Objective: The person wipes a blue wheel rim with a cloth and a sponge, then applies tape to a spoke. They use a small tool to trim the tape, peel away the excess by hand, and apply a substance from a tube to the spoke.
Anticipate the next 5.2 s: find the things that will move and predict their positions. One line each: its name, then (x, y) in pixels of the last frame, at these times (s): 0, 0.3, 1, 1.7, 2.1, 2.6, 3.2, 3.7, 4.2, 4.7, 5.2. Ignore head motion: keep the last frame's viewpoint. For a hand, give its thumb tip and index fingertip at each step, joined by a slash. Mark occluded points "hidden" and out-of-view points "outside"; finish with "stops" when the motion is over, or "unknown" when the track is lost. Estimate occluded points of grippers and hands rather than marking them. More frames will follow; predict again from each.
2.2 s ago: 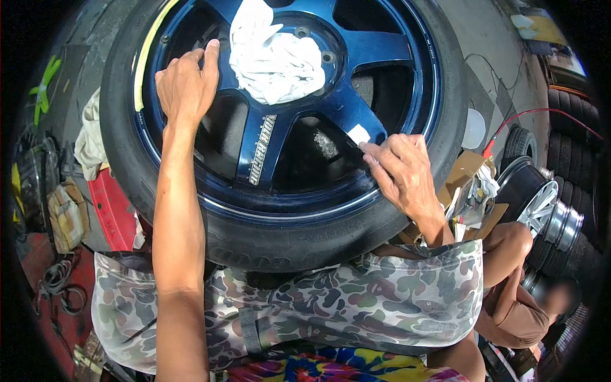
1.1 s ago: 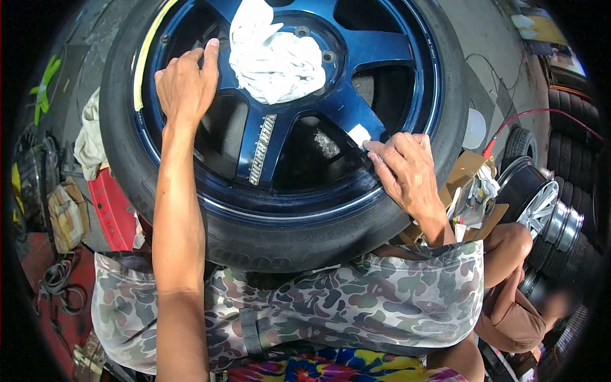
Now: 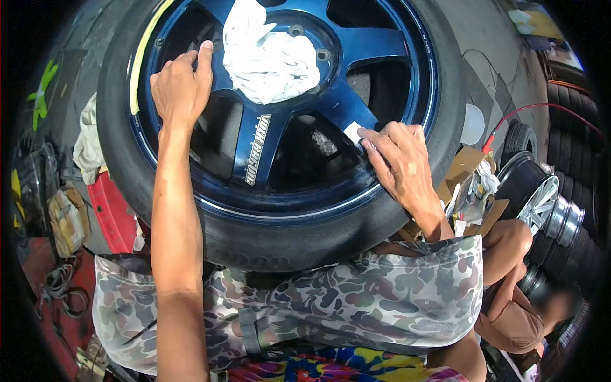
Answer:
small folded purple sanding pad: (365, 140) (364, 139) (365, 135) (365, 137) (394, 156) (421, 144) (415, 144) (383, 151) (360, 141) stops
left hand: (213, 42)/(193, 49) (209, 44)/(193, 50) (210, 42)/(193, 49) (211, 43)/(193, 49) (206, 33)/(201, 38) (379, 231)/(385, 186) (364, 164)/(357, 117) (354, 168)/(354, 128) (346, 168)/(328, 170) (339, 174)/(319, 177) (337, 173)/(319, 177)
right hand: (371, 146)/(367, 131) (369, 143)/(363, 130) (369, 139)/(364, 126) (369, 141)/(365, 130) (382, 143)/(377, 132) (410, 131)/(410, 116) (402, 132)/(402, 115) (376, 145)/(373, 130) (361, 148)/(356, 130) (361, 148)/(357, 131) (360, 143)/(353, 133)

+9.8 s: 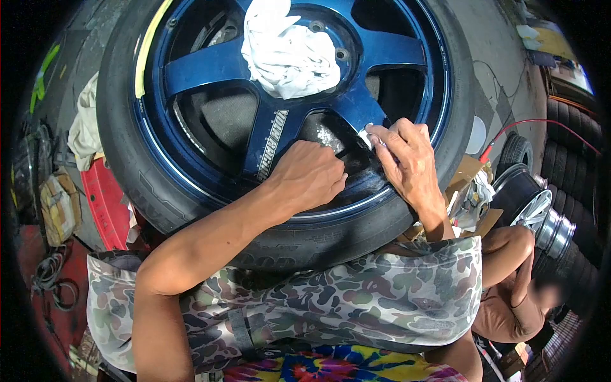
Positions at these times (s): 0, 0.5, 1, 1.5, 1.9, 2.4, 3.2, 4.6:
small folded purple sanding pad: (375, 138) (374, 139) (373, 138) (374, 137) (371, 139) (374, 138) (377, 138) (421, 157)
left hand: (344, 177)/(324, 175) (344, 176)/(324, 174) (344, 177)/(323, 174) (344, 176)/(323, 174) (344, 176)/(323, 174) (344, 177)/(323, 174) (344, 177)/(323, 174) (362, 156)/(365, 118)
right hand: (376, 144)/(372, 128) (375, 147)/(369, 132) (376, 145)/(371, 128) (375, 143)/(372, 127) (373, 144)/(369, 130) (373, 143)/(369, 132) (377, 139)/(375, 127) (411, 141)/(411, 129)

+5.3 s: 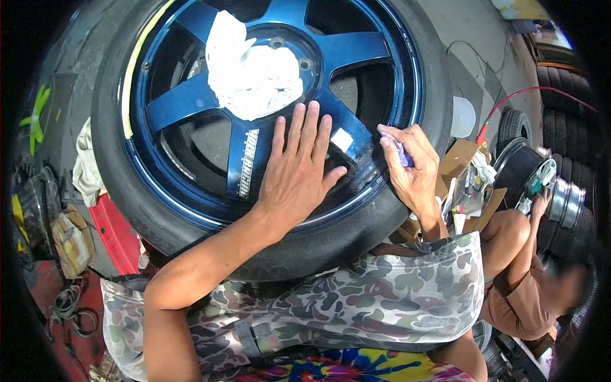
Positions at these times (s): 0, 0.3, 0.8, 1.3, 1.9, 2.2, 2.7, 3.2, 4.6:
small folded purple sanding pad: (399, 151) (399, 149) (377, 158) (370, 151) (395, 149) (394, 149) (387, 152) (389, 152) (396, 150)
left hand: (341, 164)/(325, 114) (363, 213)/(368, 176) (340, 180)/(345, 139) (330, 166)/(334, 131) (323, 175)/(340, 138) (316, 167)/(331, 129) (319, 175)/(340, 138) (319, 172)/(342, 131) (324, 175)/(348, 135)
right hand: (385, 138)/(384, 125) (385, 138)/(384, 125) (367, 155)/(365, 141) (366, 151)/(362, 135) (382, 135)/(379, 124) (380, 136)/(378, 124) (375, 142)/(372, 129) (375, 141)/(373, 129) (382, 136)/(381, 123)

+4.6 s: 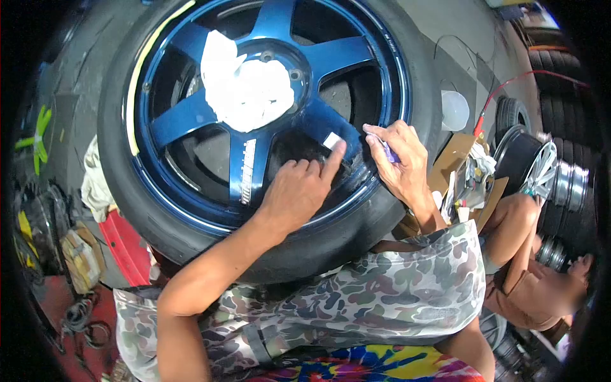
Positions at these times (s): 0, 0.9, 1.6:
small folded purple sanding pad: (386, 149) (351, 158) (334, 154)
left hand: (321, 179)/(339, 139) (184, 85)/(178, 97) (185, 85)/(177, 95)
right hand: (372, 137)/(369, 124) (356, 159)/(349, 147) (338, 155)/(328, 144)

